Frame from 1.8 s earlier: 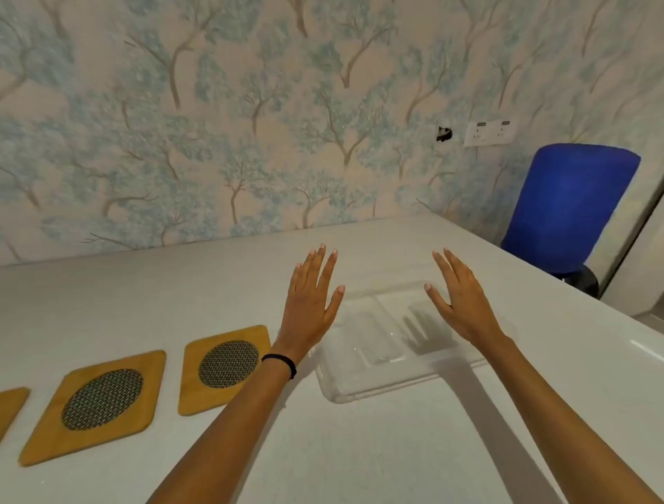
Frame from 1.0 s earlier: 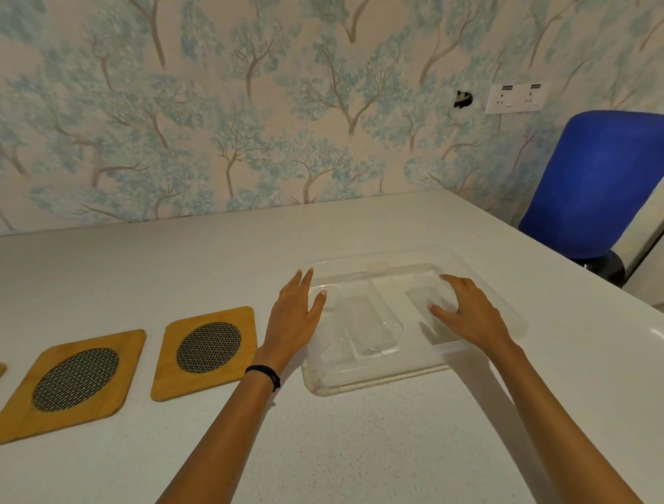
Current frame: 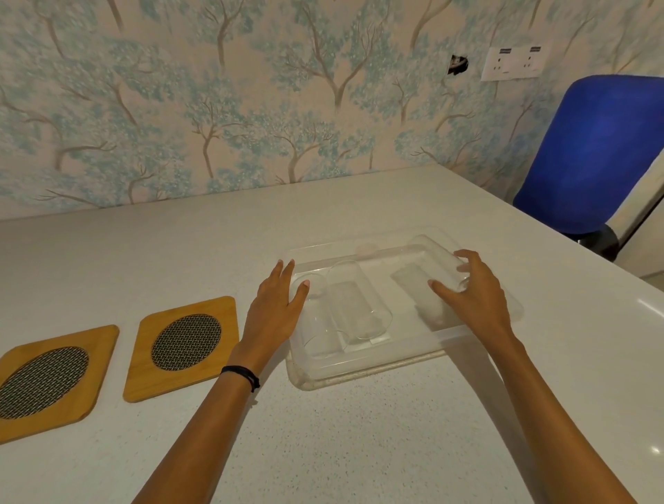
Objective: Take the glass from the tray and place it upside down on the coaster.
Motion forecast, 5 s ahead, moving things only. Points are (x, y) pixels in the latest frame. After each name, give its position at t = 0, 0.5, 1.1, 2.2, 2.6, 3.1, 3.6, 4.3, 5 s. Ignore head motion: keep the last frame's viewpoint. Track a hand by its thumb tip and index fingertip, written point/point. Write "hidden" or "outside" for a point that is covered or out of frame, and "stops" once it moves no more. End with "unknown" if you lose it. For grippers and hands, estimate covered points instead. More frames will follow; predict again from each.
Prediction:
clear glass mug: (436, 262) (469, 255) (468, 270) stops
clear glass mug: (357, 304) (357, 304) (357, 304) (357, 304) (353, 303) (364, 290) (407, 264) (418, 279) (416, 283)
right hand: (429, 280)/(455, 252) (460, 253)/(495, 224) (449, 265)/(471, 237) (368, 289)/(371, 263) (345, 318)/(371, 278) (361, 303)/(384, 270) (404, 269)/(435, 234) (400, 275)/(419, 247) (407, 264)/(402, 252)

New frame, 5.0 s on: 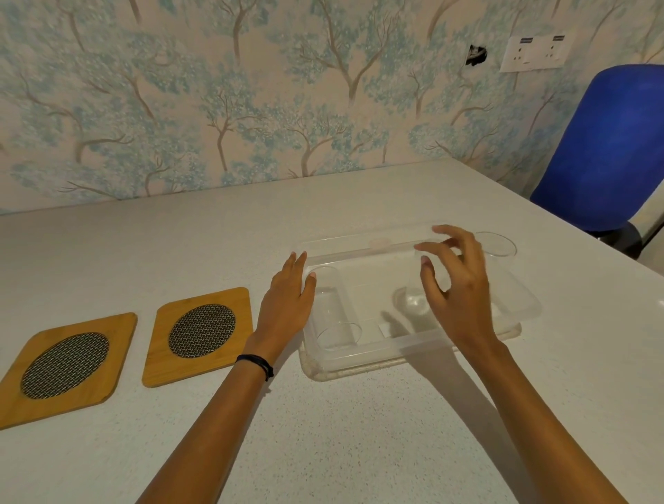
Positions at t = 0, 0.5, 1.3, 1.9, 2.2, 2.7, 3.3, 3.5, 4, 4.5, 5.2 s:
clear glass mug: (333, 307) (333, 307) (338, 313) (356, 294) (357, 287) (354, 286) (350, 289) (352, 290) (354, 290) (344, 271) (199, 291)
left hand: (313, 273)/(304, 249) (309, 271)/(302, 248) (307, 272)/(304, 247) (308, 272)/(303, 249) (308, 272)/(303, 250) (312, 276)/(301, 253) (270, 308)/(268, 282) (219, 327)/(219, 303) (182, 346)/(184, 323) (183, 346)/(178, 319) (170, 349)/(174, 322)
right hand: (423, 258)/(418, 246) (330, 273)/(334, 255) (311, 290)/(323, 274) (334, 268)/(349, 235) (339, 273)/(351, 237) (334, 275)/(347, 238) (350, 259)/(363, 238) (334, 273)/(355, 243) (331, 281)/(352, 248) (317, 253)/(347, 220) (170, 282)/(191, 241)

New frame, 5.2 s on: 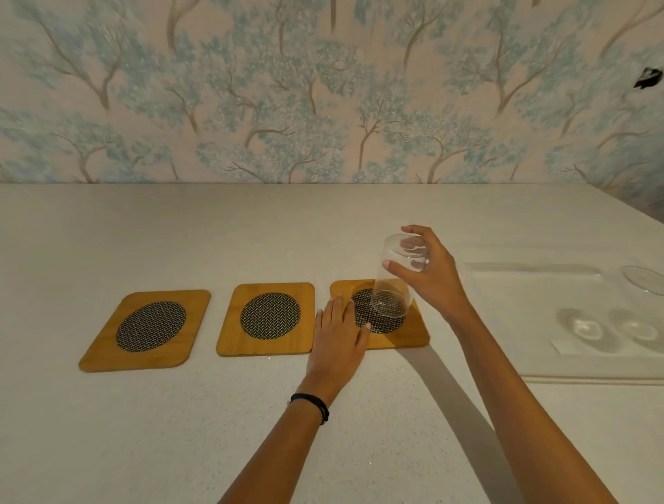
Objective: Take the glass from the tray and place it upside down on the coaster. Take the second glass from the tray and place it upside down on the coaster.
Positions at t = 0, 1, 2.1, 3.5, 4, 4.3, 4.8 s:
clear glass mug: (616, 303) (616, 303) (616, 303) (559, 272) (489, 286) (421, 297) (312, 296)
clear glass mug: (397, 275) (383, 282) stops
left hand: (366, 321)/(351, 299) (368, 331)/(352, 308) (525, 345)/(511, 311) (456, 344)/(449, 310) (302, 341)/(290, 299) (255, 349)/(238, 307) (258, 361)/(241, 330)
right hand: (384, 263)/(400, 231) (439, 261)/(436, 246) (613, 272)/(616, 249) (548, 271)/(553, 223) (490, 288)/(475, 232) (412, 297)/(403, 245) (293, 296)/(291, 249)

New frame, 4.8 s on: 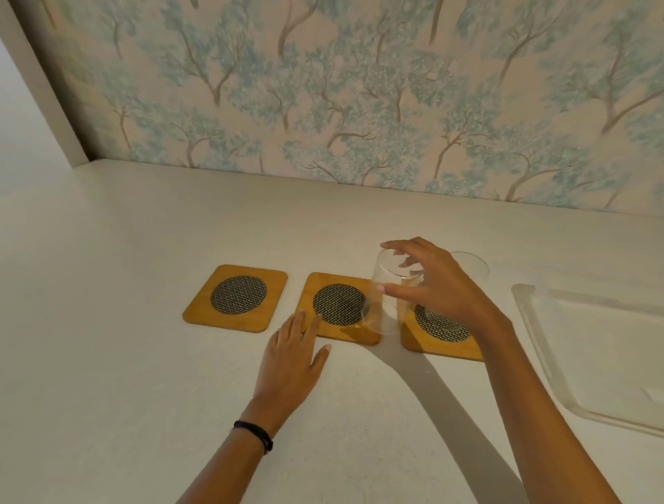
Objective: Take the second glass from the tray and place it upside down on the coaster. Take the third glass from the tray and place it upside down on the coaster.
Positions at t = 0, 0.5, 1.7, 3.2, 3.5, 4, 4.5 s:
clear glass mug: outside outside outside outside outside outside (640, 311)
clear glass mug: (391, 291) (346, 282) stops
left hand: (330, 341)/(316, 312) (327, 341)/(317, 314) (473, 352)/(479, 337) (624, 386)/(622, 357) (624, 385)/(619, 356) (617, 380)/(608, 351) (517, 367)/(513, 354)
right hand: (377, 287)/(379, 244) (328, 279)/(333, 242) (511, 287)/(495, 268) outside outside outside (638, 302)/(656, 259)

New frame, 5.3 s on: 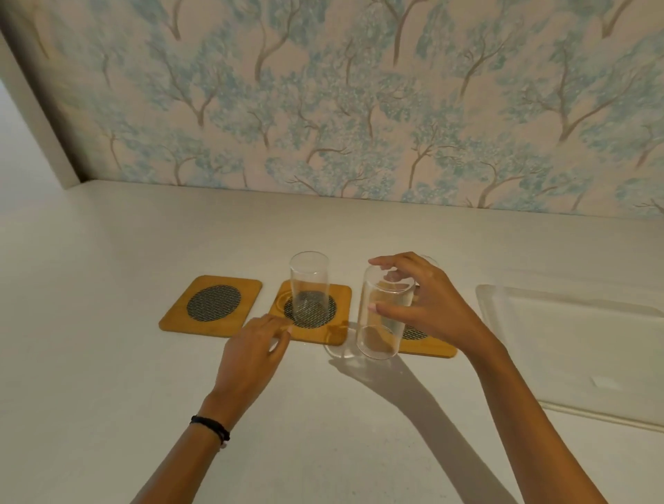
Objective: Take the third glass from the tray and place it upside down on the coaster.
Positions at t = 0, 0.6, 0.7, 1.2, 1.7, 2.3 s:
clear glass mug: (384, 312) (228, 292) (210, 285) (168, 266) (163, 265) (160, 266)
left hand: (287, 330)/(292, 324) (178, 308)/(178, 297) (181, 311)/(173, 293) (184, 324)/(177, 298) (187, 324)/(176, 293) (187, 319)/(179, 291)
right hand: (369, 305)/(368, 262) (254, 295)/(255, 256) (240, 291)/(241, 253) (197, 270)/(205, 238) (185, 268)/(193, 238) (184, 255)/(191, 235)

